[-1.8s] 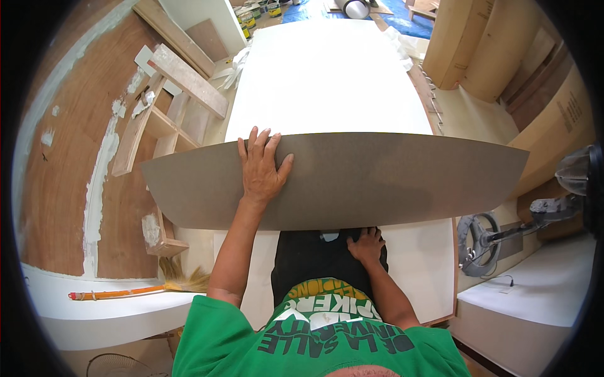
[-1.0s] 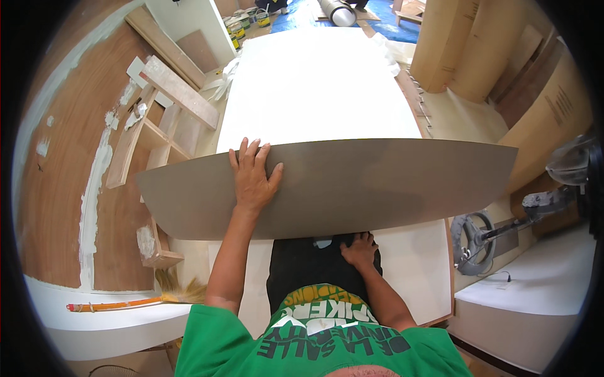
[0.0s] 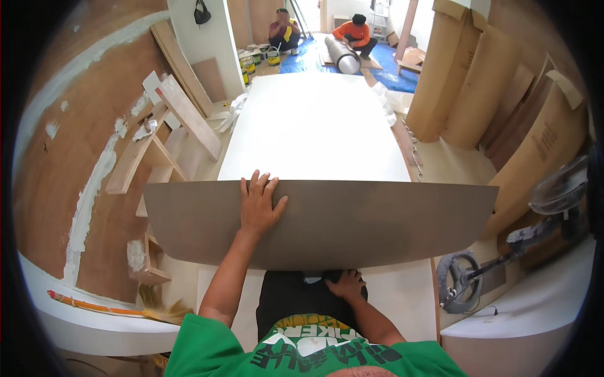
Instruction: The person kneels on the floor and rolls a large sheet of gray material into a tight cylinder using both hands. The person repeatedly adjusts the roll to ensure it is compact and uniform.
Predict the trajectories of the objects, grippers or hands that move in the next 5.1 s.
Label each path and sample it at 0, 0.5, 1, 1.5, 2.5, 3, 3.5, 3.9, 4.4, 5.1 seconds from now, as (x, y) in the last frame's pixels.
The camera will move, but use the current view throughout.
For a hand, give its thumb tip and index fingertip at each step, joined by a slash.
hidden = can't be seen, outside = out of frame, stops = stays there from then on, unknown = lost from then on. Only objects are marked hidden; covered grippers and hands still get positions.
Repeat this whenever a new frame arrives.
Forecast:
large gray and white laminate sheet: (319, 209) (318, 208) (313, 210) (311, 212) (314, 211) (313, 211) (314, 212) (314, 213) (314, 197) (301, 201)
left hand: (283, 198)/(275, 179) (284, 199)/(275, 180) (286, 200)/(276, 181) (284, 199)/(276, 179) (282, 200)/(274, 180) (282, 200)/(274, 180) (282, 201)/(274, 181) (281, 201)/(273, 181) (280, 185)/(275, 168) (295, 178)/(291, 170)
right hand: (326, 282)/(348, 267) (329, 282)/(350, 267) (331, 283)/(351, 269) (330, 283)/(350, 269) (332, 282)/(350, 271) (332, 282)/(351, 270) (331, 282)/(351, 270) (332, 282)/(349, 270) (340, 215)/(348, 188) (310, 177)/(317, 170)

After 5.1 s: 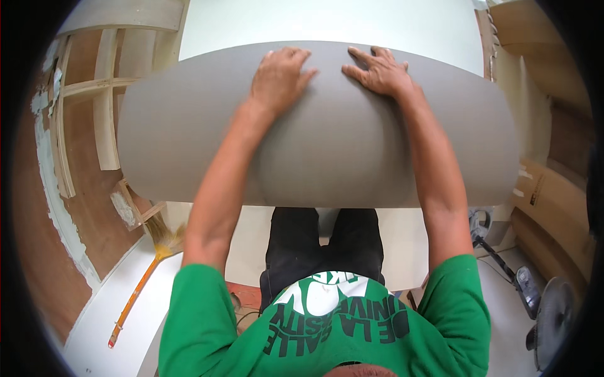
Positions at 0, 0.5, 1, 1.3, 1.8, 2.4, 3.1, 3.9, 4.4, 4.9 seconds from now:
large gray and white laminate sheet: (323, 121) (317, 134) (309, 144) (305, 150) (347, 172) (291, 182) (345, 180) (307, 165) (303, 159) (305, 153)
left hand: (313, 80)/(305, 60) (312, 203)/(328, 180) (317, 205)/(338, 199) (315, 203)/(332, 200) (304, 214)/(318, 209) (327, 219)/(334, 214) (310, 214)/(320, 210) (296, 201)/(321, 185) (296, 190)/(322, 166) (297, 191)/(325, 168)
right hand: (342, 72)/(356, 51) (327, 79)/(329, 72) (325, 93)/(338, 89) (317, 104)/(329, 103) (316, 124)/(328, 123) (322, 139)/(335, 149) (310, 145)/(322, 147) (300, 139)/(309, 147) (317, 134)/(320, 132) (310, 110)/(320, 127)

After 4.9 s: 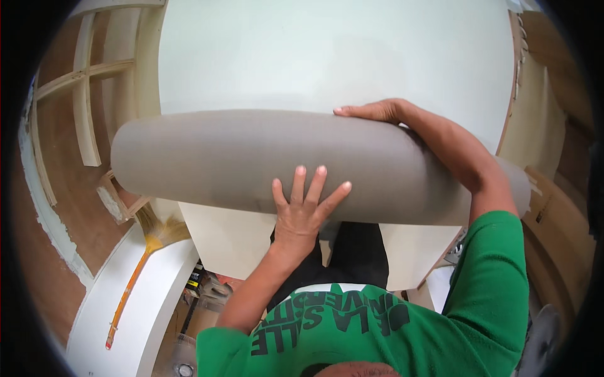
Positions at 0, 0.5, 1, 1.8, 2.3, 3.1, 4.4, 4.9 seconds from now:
large gray and white laminate sheet: (321, 160) (310, 162) (307, 161) (351, 163) (337, 160) (341, 168) (352, 158) (304, 160)
left hand: (308, 205)/(345, 187) (310, 206)/(347, 185) (310, 202)/(345, 175) (310, 204)/(338, 145) (311, 202)/(339, 146) (304, 206)/(332, 140) (313, 207)/(336, 191) (321, 200)/(344, 183)
right hand: (333, 110)/(337, 125) (326, 113)/(335, 131) (330, 114)/(339, 128) (328, 120)/(330, 120) (331, 125)/(345, 120) (356, 143)/(357, 134) (352, 134)/(357, 131) (359, 130)/(368, 125)

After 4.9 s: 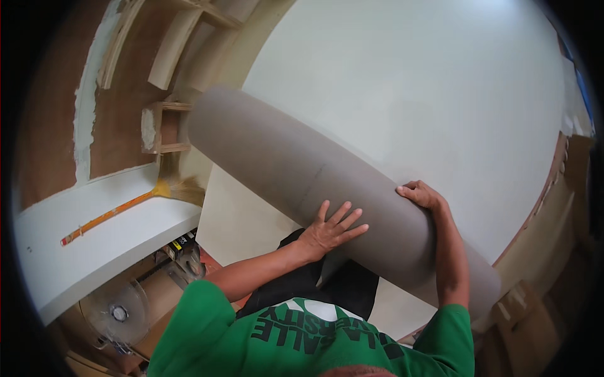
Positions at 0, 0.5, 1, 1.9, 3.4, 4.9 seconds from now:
large gray and white laminate sheet: (342, 193) (337, 197) (371, 212) (373, 210) (379, 218) (359, 221)
left hand: (339, 231)/(366, 225) (338, 227)/(369, 219) (328, 232)/(369, 206) (326, 233)/(364, 205) (330, 236)/(363, 207) (298, 261)/(285, 238)
right hand: (396, 191)/(402, 192) (392, 183)/(392, 192) (390, 177)/(395, 182) (386, 172)/(389, 178) (377, 158)/(383, 165) (365, 193)/(373, 193)

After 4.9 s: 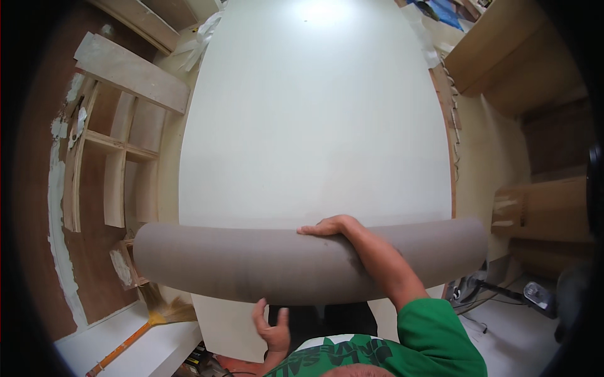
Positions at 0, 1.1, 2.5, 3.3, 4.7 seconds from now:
large gray and white laminate sheet: (311, 256) (306, 181) (305, 353) (295, 204) (283, 241)
left hand: (282, 310)/(263, 298) (333, 293)/(309, 268) outside (303, 267)/(299, 238) (314, 276)/(320, 269)
right hand: (298, 233)/(311, 231) (311, 130)/(332, 117) outside (311, 127)/(315, 120) (289, 208)/(304, 216)

